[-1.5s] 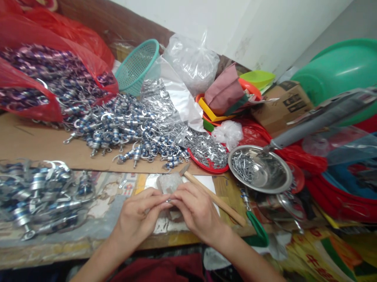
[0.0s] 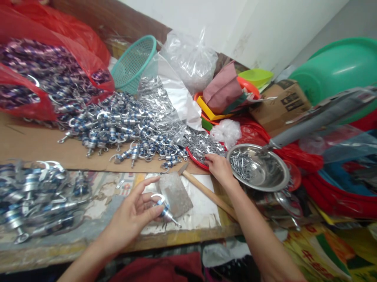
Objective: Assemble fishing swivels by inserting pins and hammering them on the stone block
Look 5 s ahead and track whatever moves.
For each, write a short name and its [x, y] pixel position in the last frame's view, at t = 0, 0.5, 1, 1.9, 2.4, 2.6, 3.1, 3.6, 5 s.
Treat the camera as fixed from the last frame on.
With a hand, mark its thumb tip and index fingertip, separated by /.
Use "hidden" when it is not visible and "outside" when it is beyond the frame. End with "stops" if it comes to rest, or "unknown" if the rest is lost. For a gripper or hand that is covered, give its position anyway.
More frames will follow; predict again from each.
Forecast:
wooden-handled hammer: [209, 193] [209, 193] [209, 193] [206, 192] [212, 201] [215, 222] [202, 187] [204, 192] [204, 192]
blue and silver hooked swivel: [166, 212] [165, 212] [165, 212] [165, 212] [164, 213] [164, 213] [172, 226] [180, 220] [174, 204]
left hand: [166, 203]/[159, 179] [164, 205]/[160, 176] [164, 205]/[161, 177] [165, 206]/[161, 178] [164, 205]/[160, 177] [164, 206]/[159, 177] [169, 217]/[168, 214] [177, 213]/[177, 212] [171, 200]/[171, 206]
right hand: [207, 161]/[202, 159] [214, 160]/[209, 153] [194, 170]/[190, 169] [197, 184]/[196, 177] [217, 217]/[209, 198] [212, 225]/[194, 209] [195, 182]/[193, 172] [205, 156]/[200, 155] [185, 214]/[171, 210]

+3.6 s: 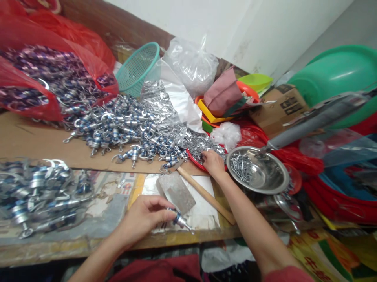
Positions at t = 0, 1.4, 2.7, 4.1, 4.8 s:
wooden-handled hammer: [203, 193] [203, 193] [203, 193] [199, 190] [214, 221]
blue and silver hooked swivel: [178, 219] [174, 203] [168, 209] stops
left hand: [176, 212]/[176, 211] [170, 200]/[171, 205] [167, 209]/[165, 176] stops
right hand: [205, 158]/[199, 157] [184, 213]/[170, 209] [212, 159]/[207, 158] [194, 189]/[193, 183] [216, 229]/[199, 212]

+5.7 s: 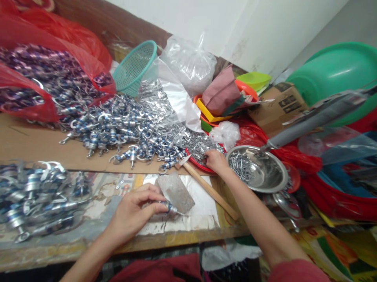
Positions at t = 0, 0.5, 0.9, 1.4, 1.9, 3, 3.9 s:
blue and silver hooked swivel: [171, 208] [169, 200] [167, 200] [168, 205] [166, 211] [167, 210] [167, 208]
left hand: [167, 206]/[170, 206] [169, 203]/[171, 184] [170, 205]/[174, 193] [165, 197]/[166, 205] [166, 200]/[167, 207] [169, 209]/[163, 181] [166, 209]/[163, 180]
right hand: [208, 159]/[203, 157] [173, 200]/[168, 202] [173, 200]/[169, 202] [182, 217]/[168, 213] [183, 216]/[168, 212] [203, 158]/[202, 154] [197, 196]/[189, 183]

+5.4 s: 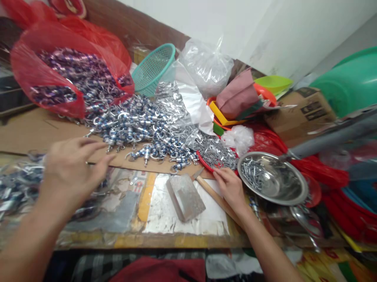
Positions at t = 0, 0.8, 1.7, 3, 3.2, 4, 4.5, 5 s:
blue and silver hooked swivel: hidden [170, 186] [185, 206] [185, 205] [182, 208] [180, 209] [182, 217] [179, 214]
left hand: [120, 155]/[115, 148] [162, 184]/[165, 181] [180, 203]/[180, 188] [180, 204]/[182, 208] [180, 204]/[182, 211] [178, 209]/[172, 182] [183, 208]/[176, 180] [179, 207]/[173, 176]
right hand: [215, 175]/[211, 169] [218, 158]/[215, 158] [188, 198]/[181, 199] [194, 220]/[184, 215] [194, 217]/[183, 214] [187, 204]/[184, 201] [217, 160]/[211, 159] [218, 164]/[212, 163]

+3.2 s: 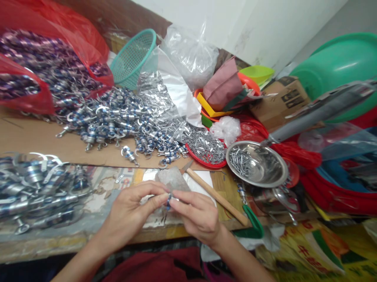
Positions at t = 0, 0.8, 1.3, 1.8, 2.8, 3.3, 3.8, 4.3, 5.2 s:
wooden-handled hammer: [214, 193] [214, 193] [214, 193] [214, 193] [214, 193] [211, 194] [218, 200] [210, 208] [206, 184]
blue and silver hooked swivel: [169, 201] [168, 202] [170, 209] [167, 207] [167, 207] [168, 207] [167, 206] [167, 206] [173, 197]
left hand: [167, 197]/[169, 203] [165, 202]/[159, 176] [170, 200]/[163, 174] [167, 200]/[161, 170] [168, 200]/[163, 171] [167, 200]/[162, 171] [167, 200]/[162, 169] [166, 199]/[163, 172] [167, 195]/[172, 188]
right hand: [181, 208]/[170, 206] [174, 196]/[171, 193] [206, 152]/[200, 151] [206, 155]/[200, 154] [168, 197]/[163, 203] [194, 181]/[191, 175] [216, 209]/[212, 190] [202, 203]/[194, 186] [202, 158]/[198, 158]

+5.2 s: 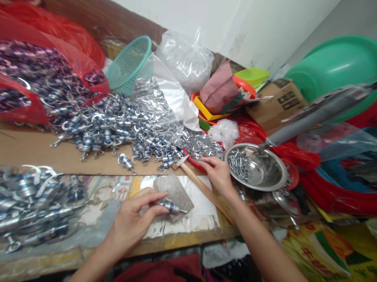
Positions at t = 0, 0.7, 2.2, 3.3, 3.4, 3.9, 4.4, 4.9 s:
wooden-handled hammer: [206, 190] [206, 190] [206, 190] [206, 190] [206, 190] [206, 190] [204, 190] [215, 212]
blue and silver hooked swivel: [170, 207] [169, 210] [166, 214] stops
left hand: [164, 205]/[170, 197] [163, 208]/[167, 211] [164, 208]/[168, 211] [164, 209]/[160, 177] stops
right hand: [200, 163]/[196, 163] [177, 224]/[169, 215] [180, 219]/[165, 214] [188, 183]/[181, 183] [181, 198]/[170, 198] [171, 214]/[162, 209] [195, 183]/[193, 173] [215, 225]/[202, 206]

